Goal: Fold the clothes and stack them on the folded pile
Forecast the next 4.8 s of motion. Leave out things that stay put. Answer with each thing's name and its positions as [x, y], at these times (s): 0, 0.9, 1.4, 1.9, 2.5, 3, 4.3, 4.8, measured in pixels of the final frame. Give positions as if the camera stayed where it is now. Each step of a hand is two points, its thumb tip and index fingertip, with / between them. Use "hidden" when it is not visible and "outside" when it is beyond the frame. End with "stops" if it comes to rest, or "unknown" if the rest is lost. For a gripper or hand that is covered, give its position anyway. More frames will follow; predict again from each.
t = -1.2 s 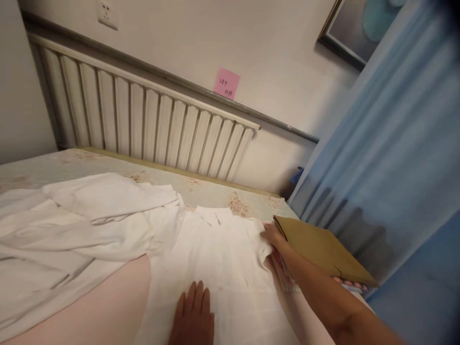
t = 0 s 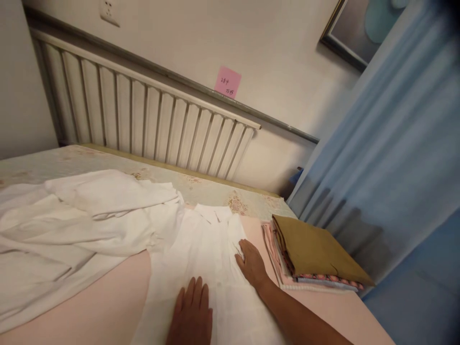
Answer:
white collared shirt: [214, 278] [211, 279] [209, 288] [210, 304] [209, 310] [209, 312] [207, 295] [209, 282]
right hand: [241, 254]/[239, 243] [232, 231]/[229, 227] [247, 262]/[241, 256] outside outside outside [235, 301]/[231, 278] [228, 255]/[228, 242]

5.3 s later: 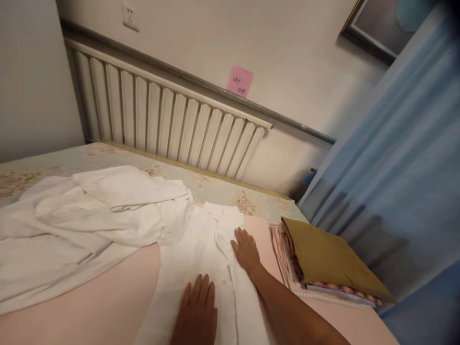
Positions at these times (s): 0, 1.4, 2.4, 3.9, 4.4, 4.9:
white collared shirt: [213, 280] [207, 297] [196, 308] [227, 293] stops
left hand: [211, 305]/[215, 284] [166, 311]/[173, 283] outside/[158, 316] unknown
right hand: [234, 242]/[235, 231] [238, 234]/[237, 230] [173, 224]/[175, 226] [230, 230]/[227, 223] [193, 259]/[196, 242] [193, 257]/[196, 242]

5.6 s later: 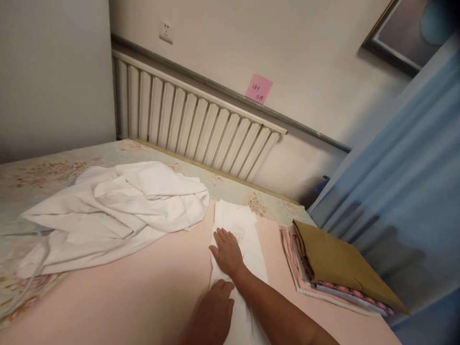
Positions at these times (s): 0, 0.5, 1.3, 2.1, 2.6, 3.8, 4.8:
white collared shirt: [240, 276] [240, 276] [246, 291] [251, 298] [258, 305] [266, 327] [260, 294]
left hand: [226, 301]/[233, 287] [225, 300]/[232, 287] [234, 316]/[238, 290] outside/[242, 334] outside outside [245, 319]/[247, 314]
right hand: [212, 246]/[214, 233] [212, 246]/[214, 233] outside/[256, 313] outside outside outside [285, 315]/[278, 318]

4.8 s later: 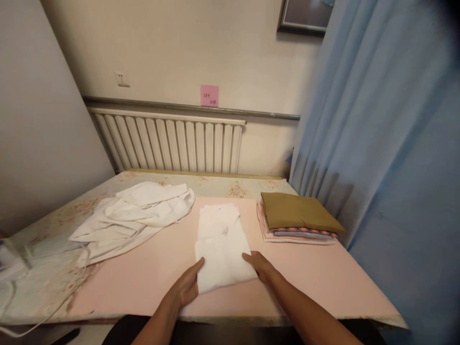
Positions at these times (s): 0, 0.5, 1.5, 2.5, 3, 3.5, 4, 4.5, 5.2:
white collared shirt: [223, 247] [226, 254] [227, 259] [228, 256] stops
left hand: [207, 260]/[215, 261] [210, 270]/[218, 271] unknown
right hand: [241, 255]/[240, 259] [247, 270]/[245, 270] [248, 278]/[247, 280] [253, 280]/[250, 281] [259, 269]/[254, 260] [234, 269]/[228, 256] [233, 270]/[230, 256] [234, 271]/[232, 257] [235, 272]/[233, 258]

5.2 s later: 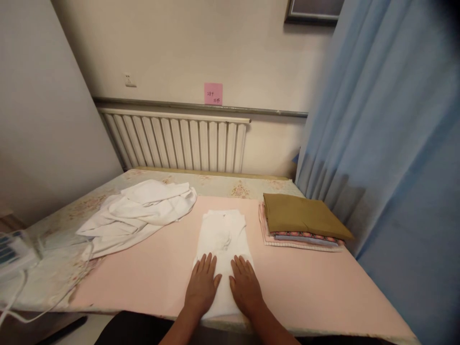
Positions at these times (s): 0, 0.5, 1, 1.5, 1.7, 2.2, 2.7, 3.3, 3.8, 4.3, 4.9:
left hand: [218, 274]/[216, 257] [218, 274]/[217, 257] [217, 275]/[216, 258] [217, 275]/[216, 258] [217, 275]/[216, 258] [217, 275]/[216, 258] [217, 275]/[216, 258] [217, 275]/[216, 258] [217, 274]/[217, 257] [215, 298]/[218, 274] [192, 308]/[207, 291]
right hand: [232, 275]/[231, 261] [232, 276]/[231, 261] [232, 276]/[231, 262] [232, 276]/[231, 262] [232, 277]/[231, 262] [232, 277]/[231, 262] [232, 276]/[230, 262] [232, 276]/[230, 262] [231, 279]/[229, 263] [234, 298]/[229, 278] [256, 302]/[242, 287]

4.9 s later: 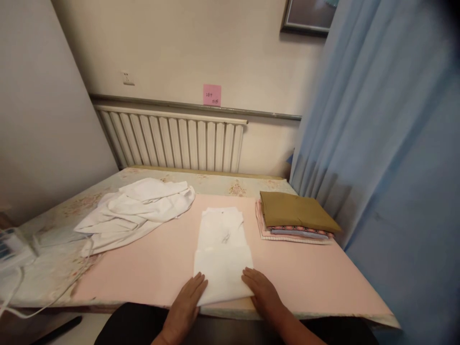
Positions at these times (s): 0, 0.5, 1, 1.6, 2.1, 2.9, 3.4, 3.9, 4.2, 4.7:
white collared shirt: [224, 253] [227, 272] [228, 264] [229, 258] [231, 258] [229, 258] stops
left hand: [194, 298]/[208, 281] [193, 303]/[200, 292] [206, 242]/[208, 248] [204, 248]/[206, 247] [229, 249]/[228, 237] [226, 254]/[225, 242] [224, 255]/[223, 242] [221, 256]/[223, 243] [222, 256]/[222, 242] [212, 260]/[212, 247]
right hand: [255, 291]/[241, 277] [266, 292]/[258, 287] [249, 242]/[247, 241] [252, 246]/[250, 240] [250, 246]/[248, 241] [254, 261]/[254, 250] [258, 259]/[258, 247] [228, 251]/[223, 241] [232, 250]/[229, 240] [247, 257]/[244, 244]

